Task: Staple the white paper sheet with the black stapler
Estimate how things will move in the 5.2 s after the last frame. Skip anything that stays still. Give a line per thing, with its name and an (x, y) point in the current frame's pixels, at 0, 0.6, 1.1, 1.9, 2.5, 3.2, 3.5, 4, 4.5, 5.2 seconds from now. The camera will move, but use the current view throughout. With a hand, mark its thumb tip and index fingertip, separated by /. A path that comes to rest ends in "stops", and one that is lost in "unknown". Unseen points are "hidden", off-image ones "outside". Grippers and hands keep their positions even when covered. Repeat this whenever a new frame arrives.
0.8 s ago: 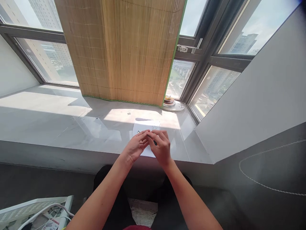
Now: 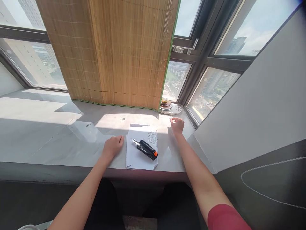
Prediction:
black stapler with orange button: (147, 149) (147, 149) (147, 149) (147, 149) (147, 149) (154, 148) (157, 151) (158, 168) (170, 142) (168, 142)
small strip of staples: (123, 119) (123, 119) (123, 119) (130, 132) hidden hidden hidden hidden hidden hidden
left hand: (123, 138)/(121, 143) (123, 139)/(120, 145) (123, 122)/(126, 120) (130, 138)/(133, 134) (136, 145)/(138, 144) (139, 148)/(141, 147) (139, 155)/(140, 154) (150, 175)/(150, 161) (154, 150)/(158, 141) (152, 155)/(160, 150)
right hand: (172, 120)/(171, 121) (165, 134)/(165, 137) (164, 135)/(163, 137) (162, 134)/(163, 140) (148, 154)/(146, 147) (154, 149)/(154, 143) (158, 152)/(157, 146) (159, 173)/(158, 163) (171, 144)/(170, 139) (171, 144)/(167, 138)

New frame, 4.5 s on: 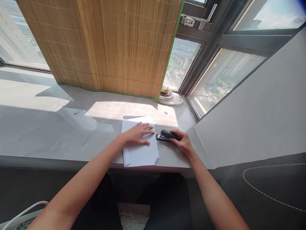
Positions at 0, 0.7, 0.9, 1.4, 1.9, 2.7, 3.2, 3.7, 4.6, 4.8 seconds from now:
left hand: (150, 144)/(155, 134) (148, 149)/(157, 144) (148, 150)/(157, 144) (153, 152)/(161, 143) (155, 154)/(162, 142) stops
right hand: (169, 138)/(168, 132) (169, 138)/(165, 131) (170, 136)/(166, 130) (170, 137)/(164, 130) (167, 138)/(160, 131) (167, 138)/(160, 131) (167, 138)/(159, 132) (167, 138)/(158, 133) (170, 134)/(163, 127) (171, 133)/(164, 126)

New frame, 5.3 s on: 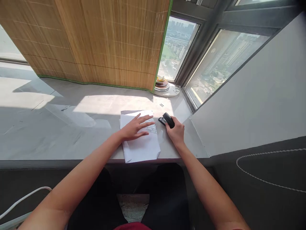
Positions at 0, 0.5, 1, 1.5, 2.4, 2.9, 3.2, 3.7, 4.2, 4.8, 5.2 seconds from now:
black stapler with orange button: (167, 120) (135, 122) (161, 124) (98, 127) stops
white paper sheet: (140, 136) (139, 137) (165, 136) (165, 136) (115, 136) (101, 136) (102, 135) (102, 135) (104, 134) (132, 134) (132, 134)
left hand: (149, 133)/(154, 125) (92, 118)/(87, 113) (91, 118)/(86, 113) (89, 116)/(86, 112) (76, 121)/(77, 113) (72, 121)/(70, 114) unknown
right hand: (167, 123)/(168, 117) (137, 128)/(137, 125) (162, 128)/(162, 124) (170, 113)/(167, 109) (109, 110)/(112, 103) (93, 108)/(97, 100) (141, 109)/(142, 114) (166, 119)/(166, 125) stops

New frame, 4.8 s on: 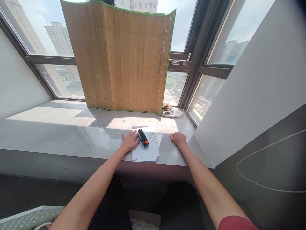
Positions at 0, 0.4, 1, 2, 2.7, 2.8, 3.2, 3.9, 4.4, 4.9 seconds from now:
black stapler with orange button: (143, 138) (143, 138) (143, 138) (145, 138) (147, 142) (147, 143) (147, 142) (145, 142) (126, 145) (145, 143)
left hand: (139, 139)/(140, 133) (139, 139)/(139, 134) (139, 138)/(139, 133) (137, 140)/(139, 134) (136, 138)/(139, 135) (135, 141)/(138, 139) (131, 139)/(135, 136) (122, 137)/(127, 132) (118, 139)/(125, 133) (119, 139)/(126, 134)
right hand: (173, 134)/(173, 138) (173, 134)/(173, 138) (173, 134)/(173, 138) (145, 144)/(147, 142) (154, 145)/(154, 144) (154, 145)/(154, 144) (154, 144)/(155, 145) (146, 143)/(146, 139) (130, 150)/(123, 151) (147, 144)/(148, 141)

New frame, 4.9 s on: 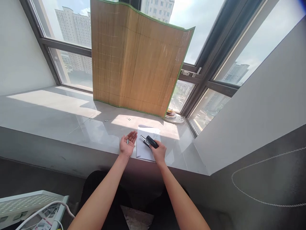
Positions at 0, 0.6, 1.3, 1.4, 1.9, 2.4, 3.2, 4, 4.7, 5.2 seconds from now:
small strip of staples: (128, 141) (150, 134) (170, 127) stops
left hand: (125, 135)/(132, 131) (139, 131)/(147, 131) (126, 136)/(122, 131) (126, 136)/(122, 131) (124, 129)/(124, 129) (128, 124)/(131, 122) (132, 133)/(135, 135) (141, 134)/(143, 134) (145, 138)/(146, 139) (148, 144)/(151, 136)
right hand: (151, 144)/(152, 141) (144, 142)/(142, 140) (170, 127)/(169, 128) (170, 128)/(169, 128) (170, 137)/(169, 139) (170, 137)/(170, 139) (158, 139)/(158, 139) (151, 144)/(151, 141) stops

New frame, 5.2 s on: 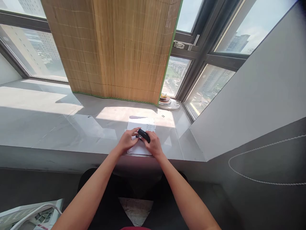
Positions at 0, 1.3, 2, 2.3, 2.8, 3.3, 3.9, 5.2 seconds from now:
black stapler with orange button: (144, 135) (160, 134) (159, 134) (158, 134) (158, 134) (163, 131) (150, 130) (160, 133)
left hand: (139, 139)/(141, 129) (139, 139)/(140, 136) (155, 150)/(158, 140) (155, 150)/(157, 138) (155, 149)/(156, 138) (154, 149)/(154, 137) (117, 127)/(114, 122) (114, 127)/(111, 123)
right hand: (143, 138)/(142, 135) (161, 136)/(157, 129) (161, 135)/(156, 128) (161, 134)/(155, 129) (161, 135)/(154, 131) (166, 133)/(161, 126) (151, 133)/(152, 129) (154, 122)/(156, 116)

